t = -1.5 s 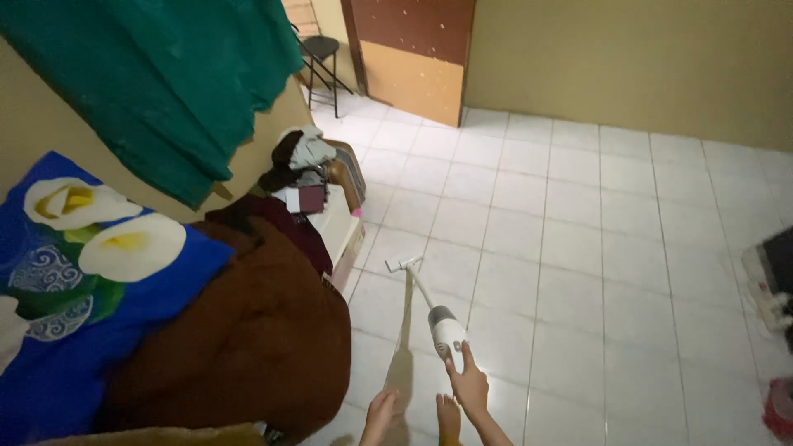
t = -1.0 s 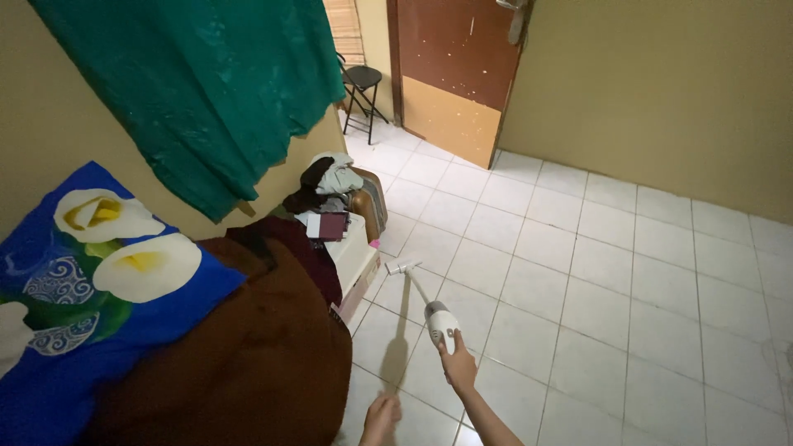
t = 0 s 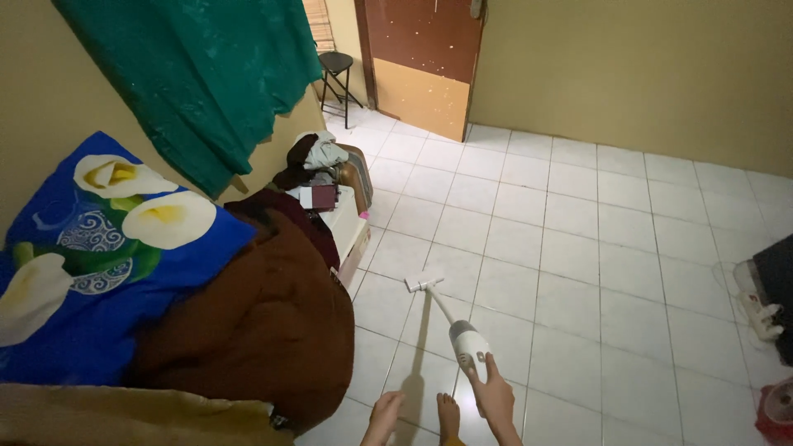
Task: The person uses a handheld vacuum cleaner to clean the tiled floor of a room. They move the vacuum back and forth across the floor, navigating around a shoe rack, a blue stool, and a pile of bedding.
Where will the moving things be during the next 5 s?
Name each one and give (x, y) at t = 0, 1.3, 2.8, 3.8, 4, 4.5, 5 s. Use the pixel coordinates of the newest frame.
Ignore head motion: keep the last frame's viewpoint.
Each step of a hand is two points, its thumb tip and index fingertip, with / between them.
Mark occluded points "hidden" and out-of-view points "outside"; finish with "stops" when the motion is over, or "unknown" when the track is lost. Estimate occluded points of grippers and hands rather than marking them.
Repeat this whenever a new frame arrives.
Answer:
white stick vacuum cleaner: (463, 334) (438, 229) (452, 342) (457, 237) (456, 225) (449, 218) (479, 263)
left hand: (401, 391)/(405, 392) (406, 286)/(410, 291) (388, 374)/(394, 377) (419, 283)/(422, 289) (423, 279)/(427, 282) (403, 283)/(408, 288) (426, 335)/(428, 334)
right hand: (470, 366)/(489, 352) (440, 246)/(454, 240) (452, 373)/(476, 363) (462, 261)/(475, 251) (461, 244)/(474, 236) (454, 236)/(464, 228) (491, 284)/(498, 271)

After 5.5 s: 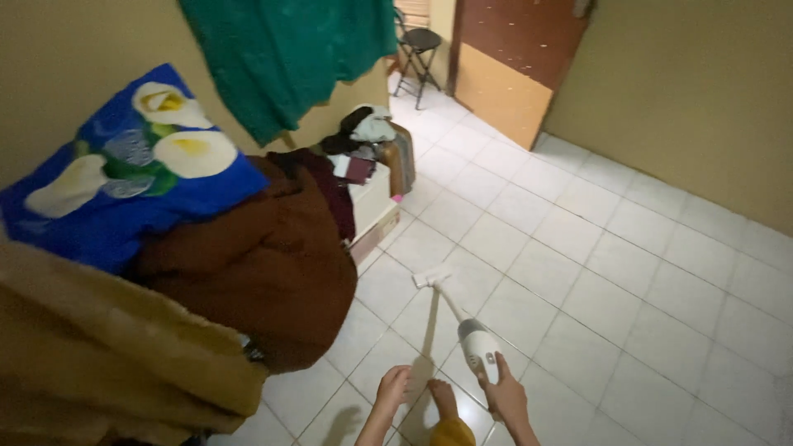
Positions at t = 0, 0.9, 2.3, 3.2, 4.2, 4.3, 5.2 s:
white stick vacuum cleaner: (473, 334) (482, 227) (539, 340) (520, 308) (496, 242) (500, 246) (555, 345)
left hand: (408, 370)/(415, 368) (449, 275)/(452, 277) (481, 404)/(483, 404) (478, 379)/(482, 383) (484, 310)/(487, 315) (483, 310)/(485, 312) (518, 424)/(517, 419)
right hand: (480, 367)/(498, 351) (494, 251)/(499, 237) (577, 392)/(567, 352) (555, 353)/(543, 316) (515, 256)/(516, 247) (518, 258)/(519, 250) (585, 374)/(576, 347)

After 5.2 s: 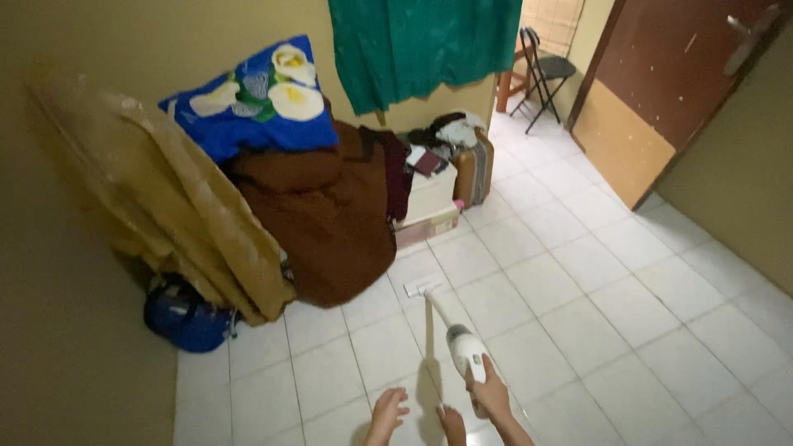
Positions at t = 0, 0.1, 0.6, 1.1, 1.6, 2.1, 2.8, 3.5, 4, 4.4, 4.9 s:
white stick vacuum cleaner: (460, 338) (458, 354) (450, 391) (458, 344) (453, 278) (454, 284) (445, 379) (461, 442) outside outside outside
left hand: (400, 386)/(406, 388) (398, 402)/(404, 404) (396, 438)/(403, 442) (417, 384)/(424, 387) (431, 328)/(438, 331) (429, 338)/(434, 343) (392, 431)/(398, 428) outside outside outside outside
right hand: (468, 369)/(484, 353) (466, 401)/(482, 371) outside/(477, 409) (473, 384)/(484, 356) (470, 299)/(476, 286) (471, 303)/(479, 291) (458, 417)/(474, 392) outside outside outside outside

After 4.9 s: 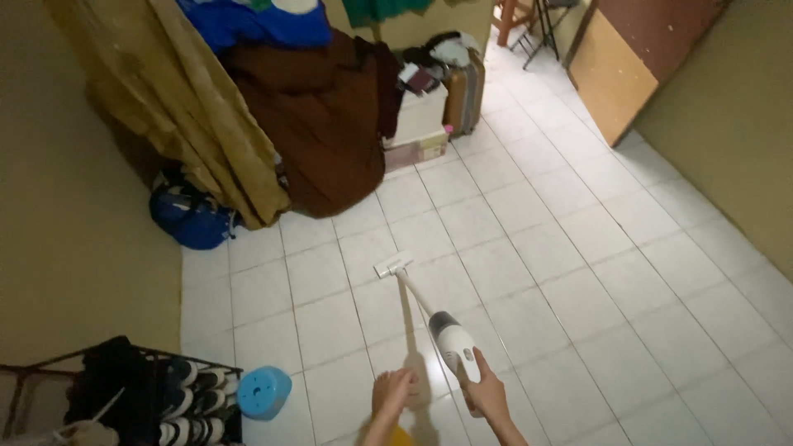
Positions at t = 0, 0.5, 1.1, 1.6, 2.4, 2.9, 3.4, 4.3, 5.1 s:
white stick vacuum cleaner: (445, 328) (382, 249) (349, 224) (364, 244) (414, 342) (391, 333) (332, 259) (314, 249) (358, 384)
left hand: (411, 376)/(420, 379) (355, 302)/(363, 306) (319, 276)/(328, 279) (329, 282)/(337, 283) (386, 374)/(395, 375) (362, 383)/(376, 385) (310, 315)/(320, 315) (297, 301)/(308, 301) (351, 416)/(361, 410)
right hand: (457, 360)/(473, 348) (387, 270)/(406, 262) (356, 255)/(368, 235) (374, 277)/(387, 255) (437, 394)/(445, 354) (412, 383)/(420, 345) (345, 295)/(353, 267) (326, 283)/(331, 255) (382, 445)/(384, 391)

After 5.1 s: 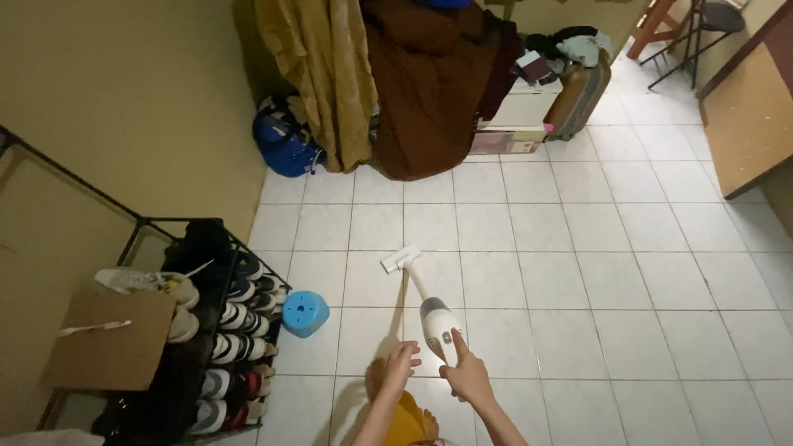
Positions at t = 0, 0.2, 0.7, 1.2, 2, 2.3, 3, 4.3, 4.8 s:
white stick vacuum cleaner: (435, 313) (425, 319) (369, 271) (315, 230) (286, 248) (285, 233) (248, 287) (281, 290) (329, 250)
left hand: (413, 342)/(420, 343) (410, 343)/(416, 343) (345, 320)/(355, 317) (265, 296)/(279, 294) (292, 274)/(302, 287) (289, 258)/(291, 263) (219, 335)/(228, 331) (236, 336)/(251, 331) (298, 287)/(312, 260)
right hand: (446, 370)/(454, 328) (438, 379)/(444, 334) (379, 316)/(388, 282) (320, 262)/(333, 238) (279, 259)/(284, 272) (262, 255)/(283, 254) (294, 292)/(305, 289) (328, 304)/(340, 298) (354, 311)/(365, 309)

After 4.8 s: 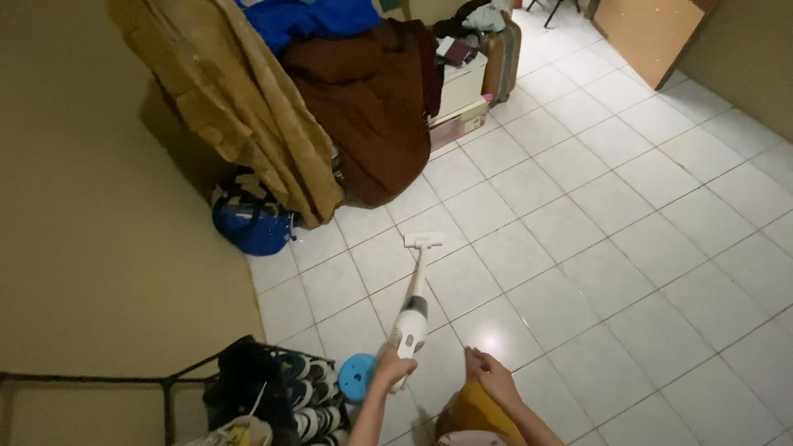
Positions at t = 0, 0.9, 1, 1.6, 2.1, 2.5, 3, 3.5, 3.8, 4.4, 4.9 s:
white stick vacuum cleaner: (413, 313) (457, 193) (458, 194) (423, 257) (431, 241) (476, 183) (488, 159) (424, 188) (408, 190) (478, 141) (524, 123)
left hand: (408, 368)/(398, 331) (455, 229)/(452, 223) (454, 233)/(451, 226) (404, 302)/(404, 288) (410, 281)/(410, 270) (461, 216)/(464, 211) (474, 193)/(475, 189) (390, 218)/(390, 218) (373, 217)/(375, 219) (453, 166)/(456, 167) (503, 149)/(501, 146)
right hand: (472, 362)/(474, 352) (525, 238)/(524, 236) (528, 239)/(529, 238) (471, 269)/(474, 265) (465, 283)/(469, 278) (521, 235)/(525, 235) (517, 191)/(518, 191) (452, 193)/(454, 193) (426, 204)/(430, 204) (488, 188)/(491, 188) (551, 148)/(552, 150)

